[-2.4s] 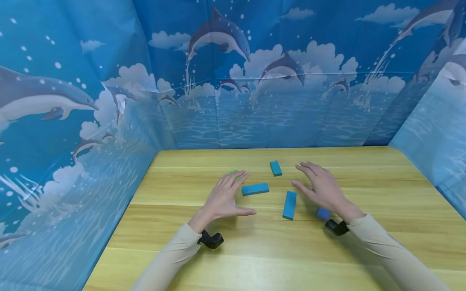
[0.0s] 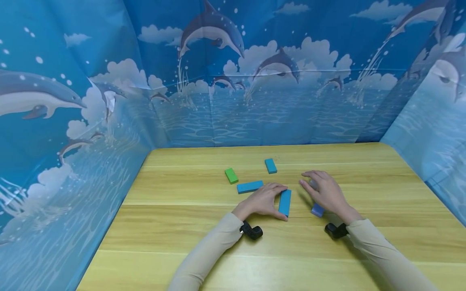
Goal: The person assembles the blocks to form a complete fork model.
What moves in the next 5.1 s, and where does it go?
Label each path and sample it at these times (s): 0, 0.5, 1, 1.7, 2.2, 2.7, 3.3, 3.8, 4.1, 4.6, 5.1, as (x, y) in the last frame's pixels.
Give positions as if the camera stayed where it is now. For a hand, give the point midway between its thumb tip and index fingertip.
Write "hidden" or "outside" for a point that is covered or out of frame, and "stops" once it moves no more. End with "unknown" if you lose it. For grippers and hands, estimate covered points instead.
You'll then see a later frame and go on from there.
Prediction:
long blue block: (285, 203) (282, 203) (271, 205) (262, 207) stops
left hand: (295, 202) (292, 202) (280, 204) (272, 207) (272, 207) (271, 208) (272, 209) (270, 203) stops

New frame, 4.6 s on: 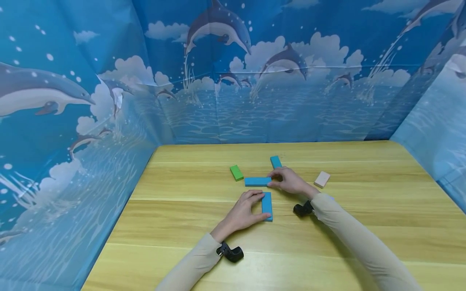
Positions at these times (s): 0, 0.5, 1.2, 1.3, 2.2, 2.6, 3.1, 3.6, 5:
long blue block: (258, 182) (263, 182) (267, 185) (267, 185) (265, 188) stops
right hand: (275, 181) (280, 181) (284, 186) (284, 186) (283, 188) (282, 189) (282, 189) (282, 189) (287, 184)

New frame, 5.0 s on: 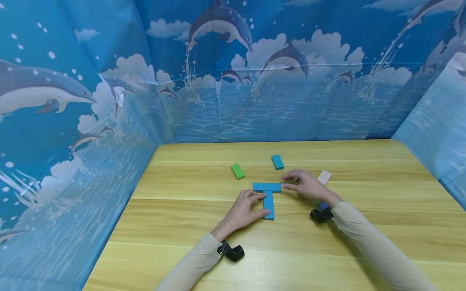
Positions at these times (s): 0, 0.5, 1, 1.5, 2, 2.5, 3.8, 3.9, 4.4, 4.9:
lavender block: (325, 206) (325, 206) (325, 206) (325, 206) (327, 204) (327, 203) (317, 206) (314, 207) (301, 213) (293, 221)
right hand: (288, 183) (305, 183) (321, 193) (329, 203) (333, 202) (332, 199) (323, 208) (320, 209) (308, 214) (300, 221)

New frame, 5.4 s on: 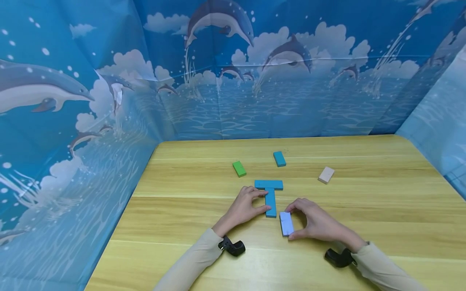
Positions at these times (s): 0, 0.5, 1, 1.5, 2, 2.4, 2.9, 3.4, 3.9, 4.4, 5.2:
lavender block: (287, 224) (284, 227) (280, 231) (277, 232) (274, 231) (274, 231) (275, 231) (274, 230) stops
right hand: (294, 225) (291, 228) (288, 232) (284, 233) (282, 233) (282, 231) (284, 227) stops

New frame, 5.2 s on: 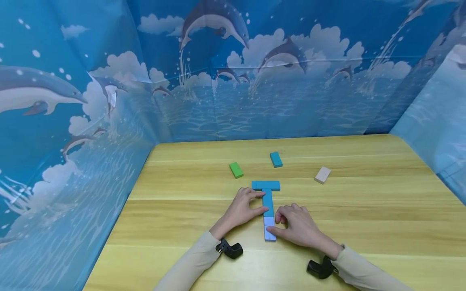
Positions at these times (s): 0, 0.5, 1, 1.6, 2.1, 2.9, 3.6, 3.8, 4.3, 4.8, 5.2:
pale pink block: (323, 175) (323, 175) (323, 175) (323, 175) (323, 175) (323, 175) (323, 175) (323, 175) (321, 173) (319, 173) (310, 172)
right hand: (280, 227) (280, 227) (280, 226) (279, 225) (280, 225) (288, 213) (322, 173) (327, 171) (329, 171) (327, 171) (320, 166)

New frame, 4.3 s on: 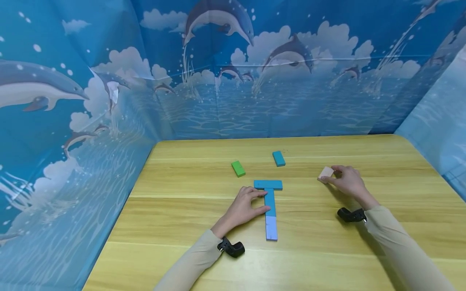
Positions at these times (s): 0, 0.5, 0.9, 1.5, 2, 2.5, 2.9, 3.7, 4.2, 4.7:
pale pink block: (325, 175) (323, 174) (314, 173) (291, 171) (284, 171) (282, 172) (280, 173) stops
right hand: (334, 172) (332, 172) (324, 167) (302, 165) (293, 164) (291, 166) (289, 166) stops

